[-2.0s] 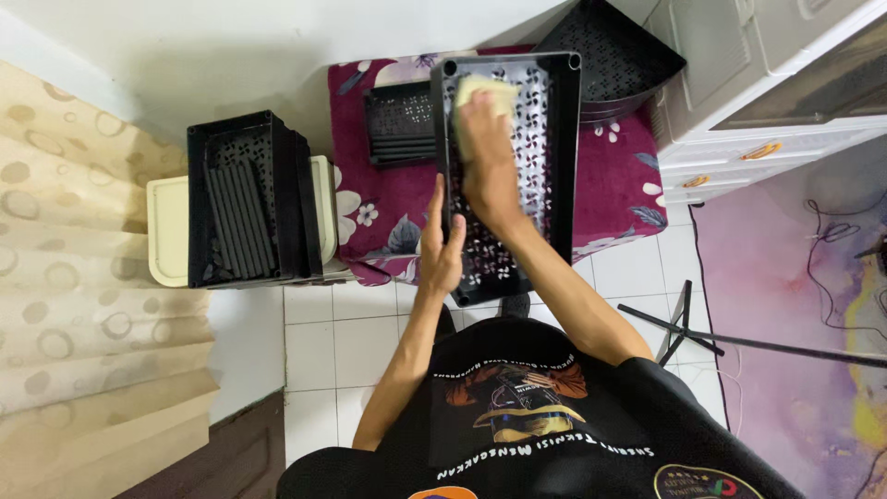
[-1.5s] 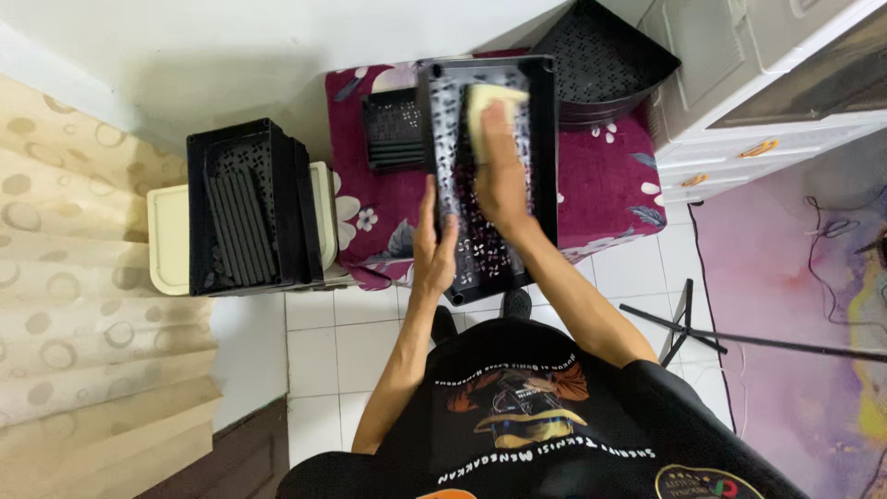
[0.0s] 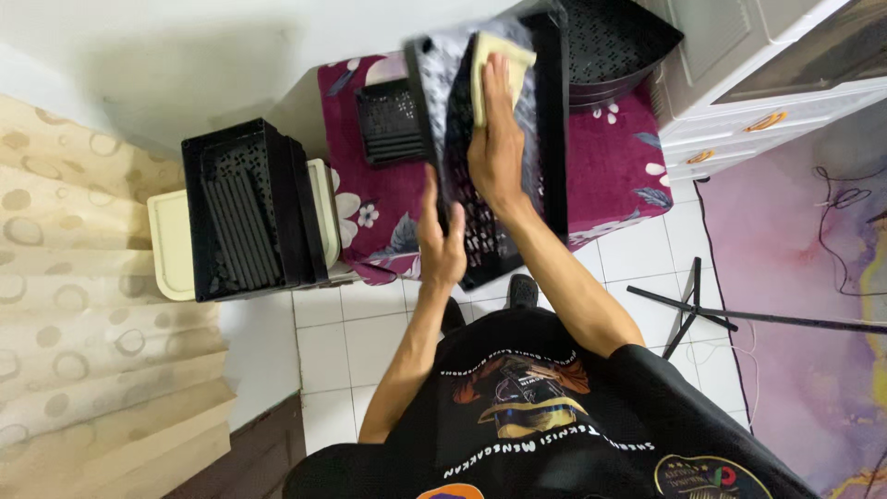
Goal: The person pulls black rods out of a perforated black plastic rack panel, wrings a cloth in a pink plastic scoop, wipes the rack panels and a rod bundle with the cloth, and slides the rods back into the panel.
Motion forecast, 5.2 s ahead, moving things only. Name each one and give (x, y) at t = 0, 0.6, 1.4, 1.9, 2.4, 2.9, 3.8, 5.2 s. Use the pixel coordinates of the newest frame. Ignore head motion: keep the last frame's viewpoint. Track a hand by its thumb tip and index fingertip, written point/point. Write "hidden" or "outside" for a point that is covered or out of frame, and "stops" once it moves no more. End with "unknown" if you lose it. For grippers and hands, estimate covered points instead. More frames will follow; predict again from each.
black perforated rectangular rack panel: (492, 152) (483, 168) (463, 150) (412, 115) (388, 104) (399, 104) (438, 124) (452, 127)
pale yellow folded cloth: (500, 75) (493, 90) (500, 91) (485, 169) (472, 175) (483, 174) (490, 143) (470, 182)
left hand: (455, 204)/(427, 170) (454, 215)/(425, 185) (440, 209)/(414, 176) (404, 183)/(363, 158) (380, 181)/(338, 157) (386, 174)/(348, 147) (414, 182)/(387, 151) (411, 174)/(387, 142)
right hand: (490, 122)/(488, 65) (488, 136)/(477, 84) (500, 136)/(488, 81) (488, 202)/(474, 167) (491, 205)/(466, 185) (501, 196)/(476, 183) (499, 184)/(481, 137) (489, 217)/(457, 179)

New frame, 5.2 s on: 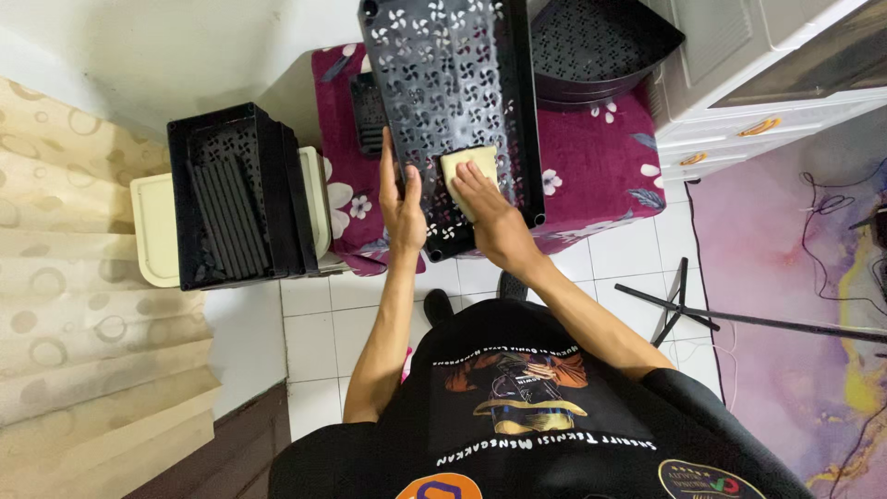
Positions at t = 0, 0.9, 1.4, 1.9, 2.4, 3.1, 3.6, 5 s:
black perforated rectangular rack panel: (455, 119) (454, 140) (498, 157) (456, 135) (464, 125) (477, 120) (469, 127) (488, 138)
pale yellow folded cloth: (470, 176) (501, 146) (462, 84) (502, 165) (463, 184) (472, 190) (427, 65) (407, 202)
left hand: (412, 165)/(388, 132) (414, 177)/(392, 142) (445, 193)/(426, 156) (421, 177)/(399, 145) (421, 160)/(400, 127) (479, 185)/(473, 139) (416, 83)/(420, 75) (428, 198)/(426, 185)
right hand: (488, 211)/(458, 172) (513, 169)/(505, 130) (478, 123)/(441, 89) (511, 197)/(484, 162) (507, 201)/(500, 159) (536, 128)/(553, 85) (526, 133)/(540, 91) (559, 113)/(551, 83)

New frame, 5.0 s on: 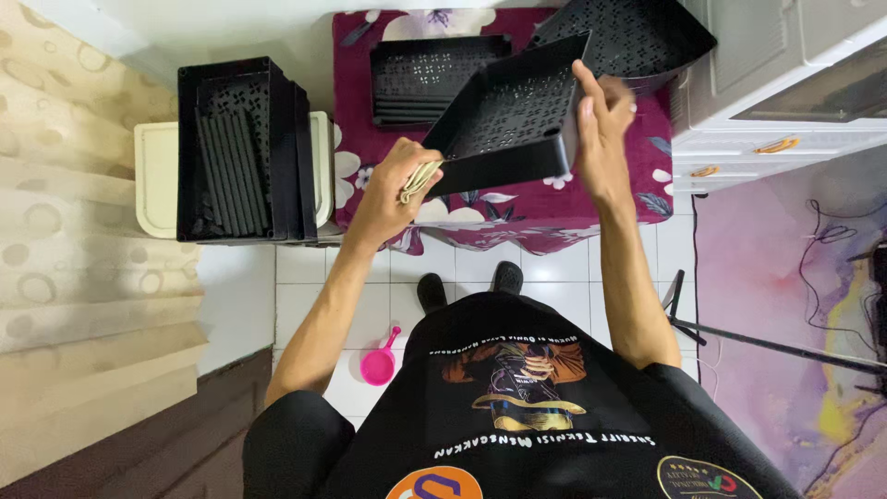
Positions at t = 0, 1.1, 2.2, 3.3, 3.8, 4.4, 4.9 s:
black perforated rectangular rack panel: (510, 122) (491, 140) (505, 150) (450, 146) (447, 150) (494, 151) (479, 151)
pale yellow folded cloth: (419, 179) (509, 137) (419, 111) (534, 147) (471, 129) (381, 103) (356, 95)
left hand: (441, 178)/(441, 164) (507, 159)/(537, 132) (426, 126)/(412, 90) (541, 184)/(555, 142) (495, 166)/(482, 119) (403, 121)/(391, 78) (358, 96)/(359, 73)
right hand: (588, 105)/(582, 73) (576, 135)/(564, 153) (593, 142)/(583, 157) (576, 151)/(561, 167) (577, 147)/(560, 167) (627, 153)/(595, 160) (610, 143)/(580, 141)

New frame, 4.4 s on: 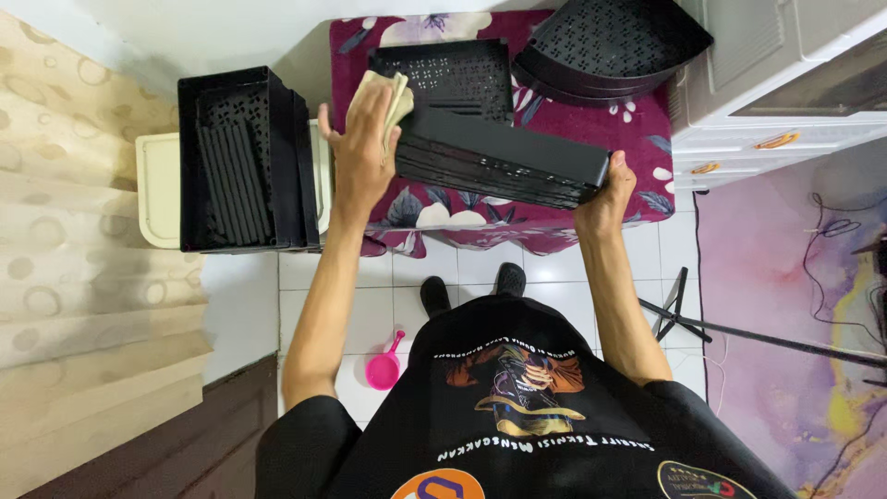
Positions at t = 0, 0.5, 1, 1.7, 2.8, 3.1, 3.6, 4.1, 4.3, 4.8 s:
black perforated rectangular rack panel: (492, 155) (477, 156) (490, 160) (480, 146) (497, 170) (505, 176) (525, 166) (503, 172) (496, 153) (482, 147)
pale yellow folded cloth: (380, 111) (355, 103) (420, 109) (490, 119) (465, 121) (452, 120) (488, 141) (498, 158) (419, 101) (421, 107)
left hand: (402, 128)/(389, 86) (356, 104)/(357, 81) (436, 122)/(430, 88) (490, 142)/(486, 101) (467, 137)/(471, 99) (459, 141)/(460, 100) (491, 169)/(513, 134) (496, 184)/(499, 131) (418, 111)/(412, 68) (423, 122)/(409, 78)
right hand: (624, 155)/(593, 162) (608, 145)/(578, 143) (489, 183)/(513, 117) (504, 174)/(534, 124) (530, 191)/(552, 147) (549, 190)/(561, 150) (546, 189)/(576, 150) (524, 195)/(556, 172) (526, 191)/(557, 174) (564, 171)/(580, 155)

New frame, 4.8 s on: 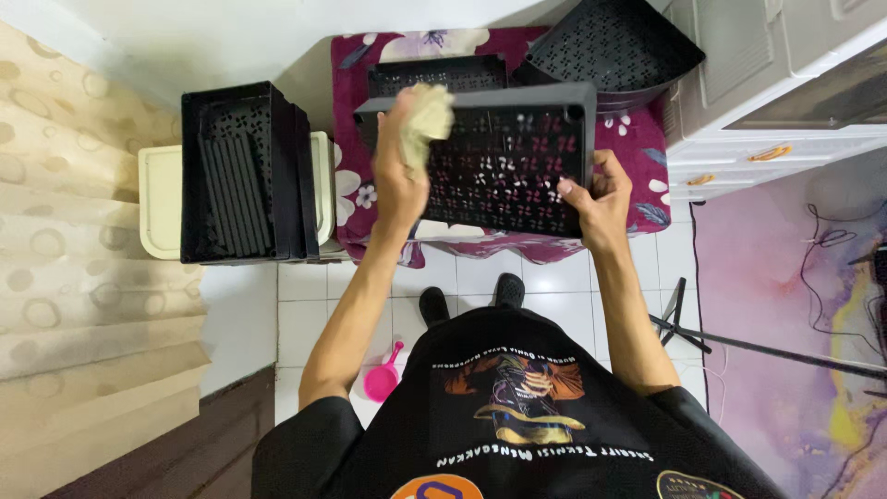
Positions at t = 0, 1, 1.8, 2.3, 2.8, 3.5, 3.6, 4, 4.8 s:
black perforated rectangular rack panel: (482, 161) (495, 171) (484, 171) (460, 168) (467, 172) (475, 180) (477, 178) (501, 176) (524, 178)
pale yellow folded cloth: (423, 122) (518, 141) (513, 168) (477, 138) (488, 153) (508, 179) (514, 177) (612, 99) (469, 145)
left hand: (425, 137)/(411, 95) (515, 174)/(531, 128) (524, 196)/(531, 162) (502, 185)/(486, 124) (369, 168)/(329, 134) (415, 188)/(371, 144) (409, 187)/(365, 146) (421, 183)/(382, 141) (441, 180)/(406, 138)
right hand: (562, 184)/(577, 168) (515, 199)/(547, 142) (513, 198)/(531, 157) (557, 155)/(552, 138) (573, 147)/(559, 140) (509, 174)/(520, 150) (522, 166)/(537, 157) (598, 119)/(631, 89) (484, 188)/(460, 151)

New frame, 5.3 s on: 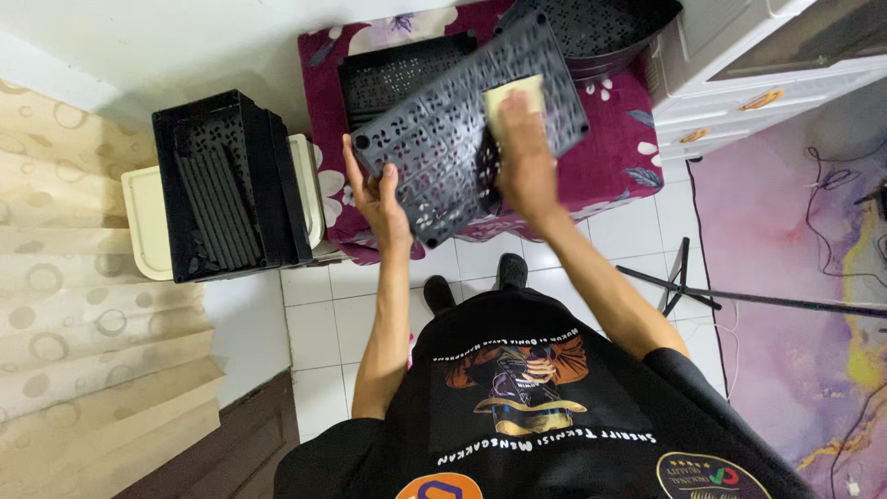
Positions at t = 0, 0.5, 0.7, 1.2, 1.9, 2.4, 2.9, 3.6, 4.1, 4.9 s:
black perforated rectangular rack panel: (468, 130) (449, 110) (458, 102) (468, 113) (472, 121) (458, 109) (486, 119) (434, 130) (447, 136) (460, 152)
pale yellow folded cloth: (514, 111) (498, 116) (452, 155) (519, 81) (520, 75) (449, 128) (487, 151) (460, 172) (554, 72) (473, 57)
left hand: (390, 167)/(345, 141) (372, 157)/(325, 139) (378, 157)/(333, 139) (382, 164)/(337, 139) (385, 174)/(343, 148) (370, 178)/(333, 160) (377, 172)/(371, 135) (405, 162)/(361, 127) (413, 170)/(374, 133) (427, 177)/(391, 138)
right hand: (522, 151)/(507, 104) (506, 151)/(490, 113) (474, 189)/(452, 164) (514, 113)/(510, 66) (512, 105)/(510, 57) (525, 122)/(556, 100) (549, 104)/(533, 88) (462, 183)/(479, 133) (553, 82)/(572, 61) (494, 110)/(467, 58)

